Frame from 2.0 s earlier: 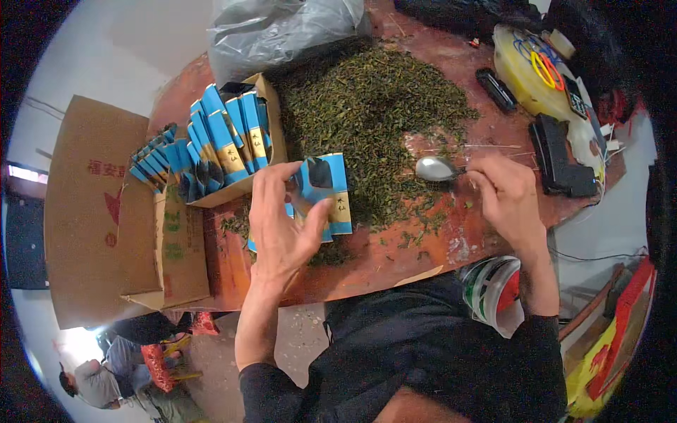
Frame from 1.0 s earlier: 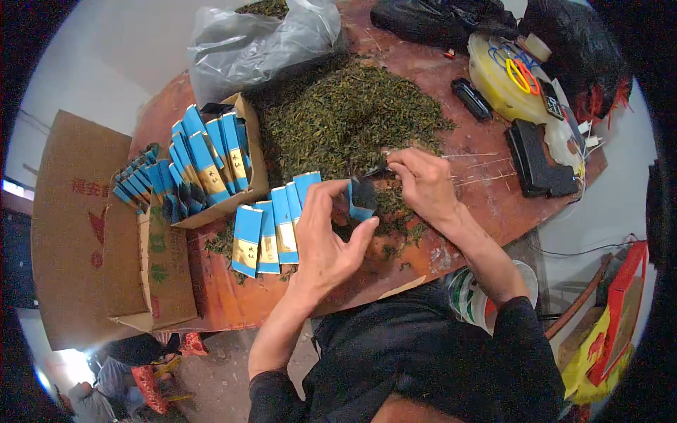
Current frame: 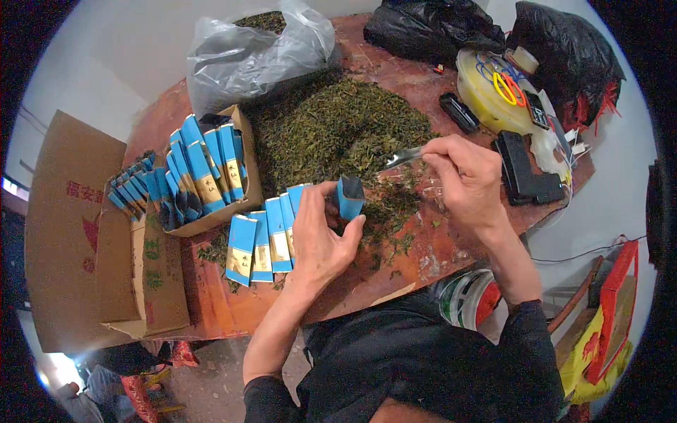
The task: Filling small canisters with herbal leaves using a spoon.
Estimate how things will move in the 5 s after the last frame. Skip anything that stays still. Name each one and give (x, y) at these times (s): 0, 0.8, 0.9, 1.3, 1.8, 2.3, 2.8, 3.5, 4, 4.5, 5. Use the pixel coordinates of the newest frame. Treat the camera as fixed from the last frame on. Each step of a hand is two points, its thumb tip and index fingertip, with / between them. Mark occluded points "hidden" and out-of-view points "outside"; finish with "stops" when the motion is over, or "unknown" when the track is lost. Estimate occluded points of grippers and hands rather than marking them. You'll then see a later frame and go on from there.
metal spoon: (400, 159) (398, 170) (397, 170) (393, 168) (388, 164) (384, 159) (379, 161) (390, 171) (376, 168) (389, 155) (392, 157)
blue and gold tea pouch: (350, 198) (354, 197) (355, 196) (353, 195) (352, 195) (353, 195) (353, 195) (333, 212) (339, 204) (343, 201) (344, 197)
left hand: (360, 219)/(334, 186) (366, 214)/(340, 182) (365, 213)/(340, 181) (364, 212)/(338, 180) (363, 212)/(337, 180) (362, 212)/(336, 181) (364, 212)/(337, 182) (348, 218)/(319, 190) (351, 219)/(323, 190) (354, 220)/(326, 188) (358, 216)/(328, 185)
right hand: (433, 151)/(429, 150) (430, 165)/(425, 162) (431, 168)/(423, 162) (436, 176)/(420, 165) (426, 187)/(415, 171) (422, 188)/(415, 169) (419, 190)/(415, 171) (417, 172)/(411, 167) (390, 162)/(388, 160) (412, 150)/(407, 149) (427, 153)/(422, 148)

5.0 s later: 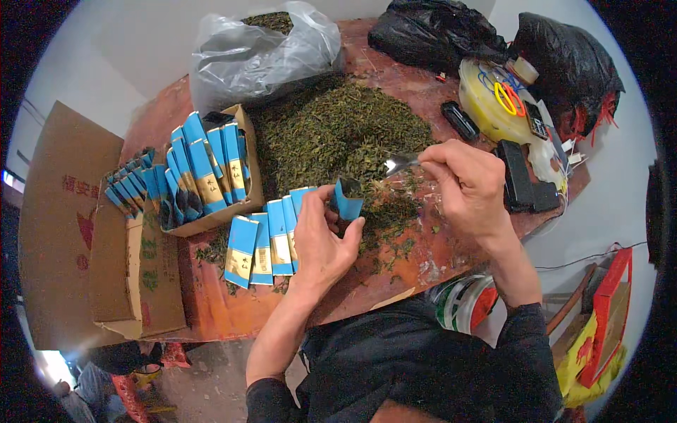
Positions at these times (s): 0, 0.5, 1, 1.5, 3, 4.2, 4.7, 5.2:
metal spoon: (398, 164) (396, 170) (391, 164) (388, 163) (391, 177) (387, 166) (394, 168) (398, 169)
blue and gold tea pouch: (347, 201) (351, 201) (353, 201) (353, 201) (352, 207) (157, 212) (109, 215) (138, 189)
left hand: (359, 220)/(331, 189) (364, 219)/(336, 187) (364, 218)/(337, 185) (363, 218)/(336, 185) (363, 222)/(339, 189) (180, 224)/(147, 204) (117, 219)/(102, 210) (149, 200)/(131, 190)
right hand: (431, 160)/(428, 156) (434, 185)/(422, 171) (429, 194)/(417, 175) (431, 193)/(420, 171) (431, 206)/(426, 189) (418, 163)/(415, 162) (420, 163)/(417, 162) (423, 165)/(420, 164)

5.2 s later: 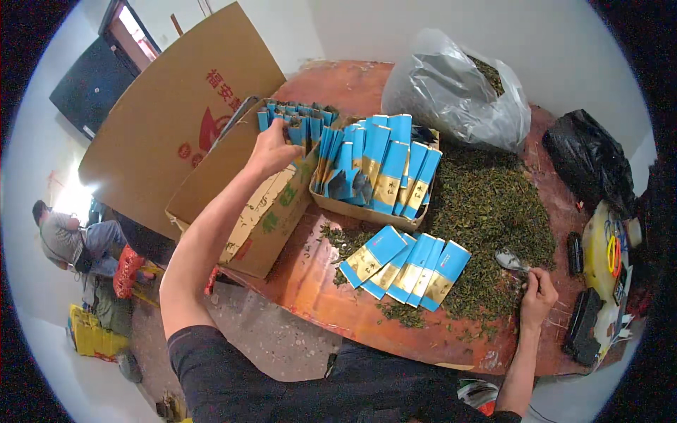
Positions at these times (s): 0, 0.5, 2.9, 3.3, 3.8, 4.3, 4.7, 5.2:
metal spoon: (514, 264) (513, 264) (505, 263) (508, 264) (513, 282) (490, 281) (486, 270) (500, 264)
blue and gold tea pouch: (445, 275) (445, 275) (455, 266) (467, 275) (472, 259) stops
left hand: (301, 150)/(286, 128) (305, 149)/(296, 128) (441, 281)/(438, 247) (451, 289)/(452, 251) (464, 275)/(454, 234) (458, 279)/(452, 243) (457, 280)/(451, 244) (459, 281)/(456, 248)
right hand: (533, 273)/(531, 271) (532, 275)/(531, 273) (525, 274)/(524, 270) (525, 274)/(525, 270) (530, 292)/(530, 289) (505, 285)/(507, 286) (504, 273)/(503, 271) (521, 270)/(519, 268)

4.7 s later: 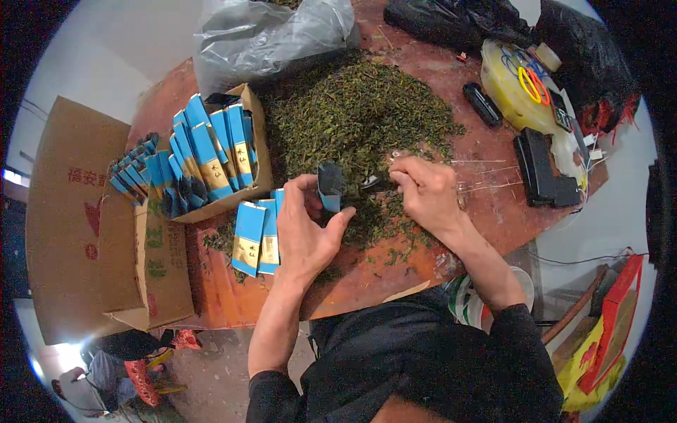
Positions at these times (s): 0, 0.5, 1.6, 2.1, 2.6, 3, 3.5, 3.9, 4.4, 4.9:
metal spoon: (374, 180) (385, 165) (394, 152) (374, 154) (368, 145) (383, 140) (398, 163) (390, 163) (395, 152) (409, 141)
blue and gold tea pouch: (329, 187) (337, 187) (343, 180) (345, 180) (345, 180) (343, 180) (337, 180) (339, 180) stops
left hand: (348, 210)/(314, 180) (351, 209)/(321, 180) (355, 205)/(325, 175) (357, 204)/(327, 173) (357, 203)/(327, 174) (355, 205)/(325, 174) (351, 206)/(320, 176) (353, 206)/(322, 176) stops
right hand: (399, 170)/(395, 170) (415, 157)/(411, 157) (428, 145)/(422, 140) (415, 171)/(399, 158) (415, 178)/(405, 157) (434, 167)/(421, 149) (418, 164)/(414, 158) (399, 157)/(396, 155) (417, 146)/(413, 146) (435, 134)/(431, 133)

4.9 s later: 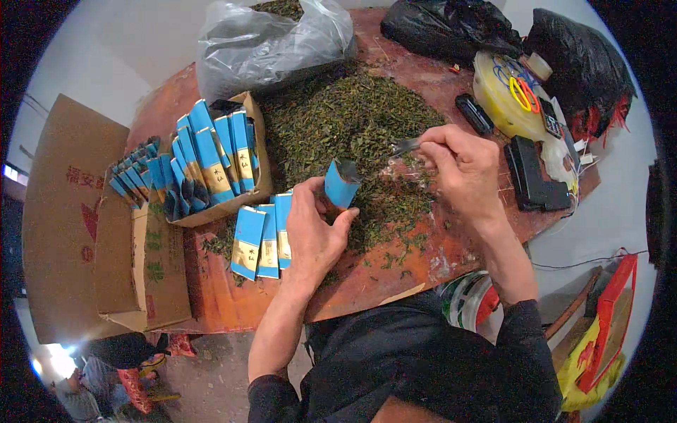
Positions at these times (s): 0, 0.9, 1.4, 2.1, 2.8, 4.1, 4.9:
metal spoon: (404, 148) (385, 161) (382, 154) (377, 153) (369, 161) (367, 166) (396, 162)
right hand: (428, 141)/(425, 140) (420, 160)/(405, 150) (425, 167)/(406, 154) (427, 171)/(412, 157) (409, 186)/(400, 171) (409, 190)/(397, 177) (430, 160)/(424, 156)

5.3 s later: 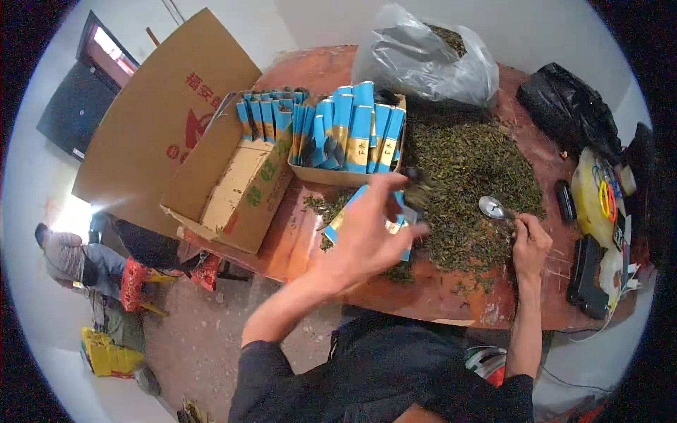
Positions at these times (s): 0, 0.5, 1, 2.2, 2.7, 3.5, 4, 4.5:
metal spoon: (497, 210) (499, 214) (500, 217) (499, 219) (498, 218) (494, 213) (495, 215) (489, 252)
blue and gold tea pouch: (410, 199) (222, 114) (245, 131) (243, 121) (255, 117) stops
blue and gold tea pouch: (341, 219) (341, 219) (341, 219) (341, 219) (341, 219) (356, 209) (348, 209) (377, 217)
left hand: (420, 226)/(399, 183) (245, 133)/(227, 122) (259, 146)/(242, 138) (255, 136)/(237, 135) (273, 157)/(268, 141) (357, 228)/(344, 197) (350, 227)/(342, 197) (377, 239)/(371, 206)
right hand: (522, 219)/(520, 217) (522, 224)/(520, 222) (523, 228)/(520, 226) (523, 229)/(521, 227) (522, 231)/(520, 229) (515, 224)/(514, 221) (517, 226)/(516, 222) (518, 257)/(518, 257)

